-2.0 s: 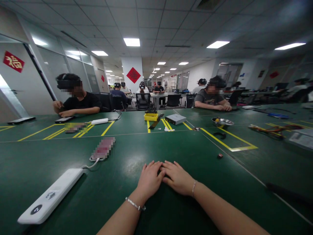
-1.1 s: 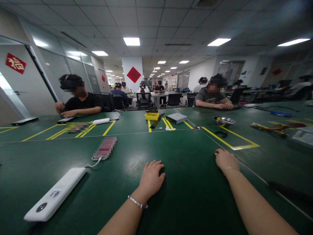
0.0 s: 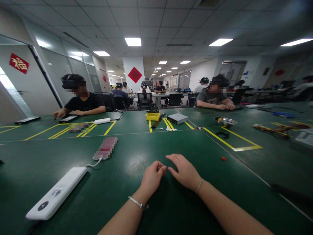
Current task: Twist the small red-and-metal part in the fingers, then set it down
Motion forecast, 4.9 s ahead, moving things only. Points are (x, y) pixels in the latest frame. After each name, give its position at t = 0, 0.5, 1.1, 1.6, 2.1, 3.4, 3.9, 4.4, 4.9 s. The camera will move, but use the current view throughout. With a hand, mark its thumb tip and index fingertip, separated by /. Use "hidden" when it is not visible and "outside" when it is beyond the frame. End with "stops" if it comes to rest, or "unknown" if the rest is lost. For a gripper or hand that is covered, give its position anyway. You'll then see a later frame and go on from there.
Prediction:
small red plastic cap: (224, 159) hidden hidden (167, 165) (165, 164) hidden hidden (224, 158) (224, 158)
small metal part: hidden hidden (161, 167) (163, 167) (162, 166) (221, 152) (223, 158) (224, 158) (223, 155)
left hand: (164, 167)/(164, 170) (163, 165)/(163, 169) (164, 170)/(163, 164) (165, 170)/(164, 166) (163, 168)/(163, 168) (155, 164)/(155, 158) (156, 165)/(156, 160) (163, 167)/(158, 155) (164, 167)/(163, 159)
right hand: (174, 167)/(168, 157) (220, 157)/(218, 157) (173, 161)/(173, 161) (168, 165)/(168, 162) (166, 163)/(163, 163) (223, 151)/(221, 150) (226, 155)/(226, 154) (166, 173)/(164, 158) (220, 156)/(214, 147)

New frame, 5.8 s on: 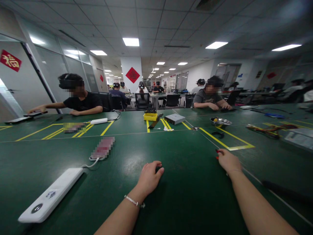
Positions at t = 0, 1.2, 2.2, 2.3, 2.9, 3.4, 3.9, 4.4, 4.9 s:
small red plastic cap: (218, 158) hidden (164, 165) (164, 163) (168, 161) (166, 162) (167, 160) (165, 161) (164, 162)
small metal part: (217, 151) (152, 159) (157, 160) (158, 160) (159, 161) (161, 162) (161, 161) (162, 164) (164, 165)
left hand: (163, 169)/(162, 164) (151, 158)/(153, 159) (156, 161)/(155, 162) (157, 162)/(156, 161) (160, 164)/(158, 160) (162, 167)/(158, 163) (160, 162)/(160, 162) (159, 161)/(161, 169) (164, 166)/(162, 164)
right hand: (220, 153)/(218, 151) (217, 159)/(215, 158) (166, 164)/(163, 162) (166, 165)/(165, 161) (169, 159)/(167, 160) (167, 164)/(168, 161) (168, 160)/(167, 159) (166, 163)/(165, 161) (165, 164)/(164, 161)

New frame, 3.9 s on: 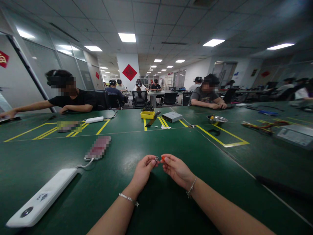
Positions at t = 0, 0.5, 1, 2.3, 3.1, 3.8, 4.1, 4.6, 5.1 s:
small red plastic cap: (163, 159) (161, 159) (160, 160) (160, 161) (194, 156) (217, 153) stops
small metal part: (157, 159) (158, 163) (160, 163) (159, 164) (194, 158) (218, 154) hidden hidden hidden
left hand: (156, 161)/(157, 160) (155, 159)/(158, 168) (160, 164)/(159, 162) (160, 168)/(160, 166) (154, 167)/(155, 162) (158, 169)/(159, 160) (157, 170)/(157, 160) (156, 170)/(158, 163) (156, 170)/(158, 164)

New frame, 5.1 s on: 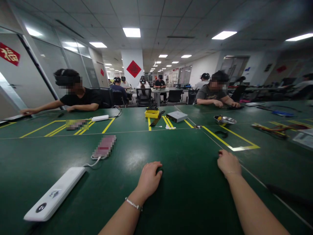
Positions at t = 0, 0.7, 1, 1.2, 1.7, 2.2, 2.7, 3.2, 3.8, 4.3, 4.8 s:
small red plastic cap: (225, 158) (225, 158) (225, 158) (217, 160) (192, 165) (161, 172) (161, 172) (159, 171) (158, 172) hidden hidden
small metal part: hidden hidden (152, 179) (150, 174) (152, 175) (154, 178) (156, 180) (156, 180) (155, 180) (207, 151) (223, 158)
left hand: (160, 172)/(163, 166) (161, 172)/(163, 176) (153, 174)/(156, 177) (149, 173)/(152, 171) (153, 178)/(152, 173) (155, 179)/(155, 176) (156, 182)/(155, 178) (156, 182)/(156, 179) (155, 181)/(155, 179) (149, 177)/(149, 172) (149, 179)/(151, 173)
right hand: (221, 154)/(219, 152) (163, 178)/(158, 174) (200, 158)/(199, 152) (219, 160)/(217, 154) (183, 163)/(181, 162) (163, 177)/(161, 174) (162, 174)/(161, 176) (161, 174)/(160, 176) (161, 175)/(155, 177) (206, 150)/(206, 150) (224, 155)/(223, 154)

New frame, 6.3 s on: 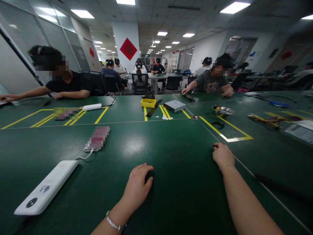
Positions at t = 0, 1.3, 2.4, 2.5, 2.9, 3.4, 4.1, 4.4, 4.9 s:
small red plastic cap: hidden hidden (156, 162) (155, 164) (155, 163) (154, 163) (151, 162) (153, 164) (183, 157)
small metal part: hidden (144, 163) (149, 165) (150, 166) (149, 164) (152, 168) (149, 166) (151, 168) (216, 147)
left hand: (149, 178)/(154, 169) (143, 164)/(145, 160) (148, 167)/(151, 169) (148, 166)/(152, 172) (148, 166)/(150, 167) (151, 173)/(152, 169) (150, 172)/(150, 170) (152, 174)/(152, 170) (145, 168)/(143, 159)
right hand: (216, 147)/(214, 145) (216, 148)/(221, 149) (159, 164)/(156, 164) (158, 165)/(155, 165) (156, 167)/(157, 165) (155, 168)/(156, 165) (156, 166)/(150, 165) (154, 168)/(152, 165) (217, 145)/(216, 145)

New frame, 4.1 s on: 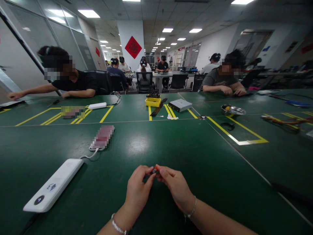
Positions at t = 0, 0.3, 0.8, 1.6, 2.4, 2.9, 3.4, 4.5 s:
small red plastic cap: (157, 168) (159, 169) (192, 162) (233, 153) (233, 153) (233, 153) (233, 153) hidden
small metal part: (155, 171) (157, 172) (226, 151) (231, 153) hidden hidden hidden (156, 163)
left hand: (154, 175)/(155, 172) (157, 177)/(156, 173) (149, 170)/(147, 160) (152, 169)/(153, 163) (154, 165)/(156, 166) (149, 167)/(156, 160) (159, 167)/(161, 163) (156, 166)/(158, 161)
right hand: (161, 170)/(155, 168) (159, 171)/(157, 167) (227, 148)/(225, 148) (165, 166)/(160, 158) (230, 155)/(225, 148) (222, 148)/(220, 148) (166, 164)/(165, 162) (202, 148)/(198, 148)

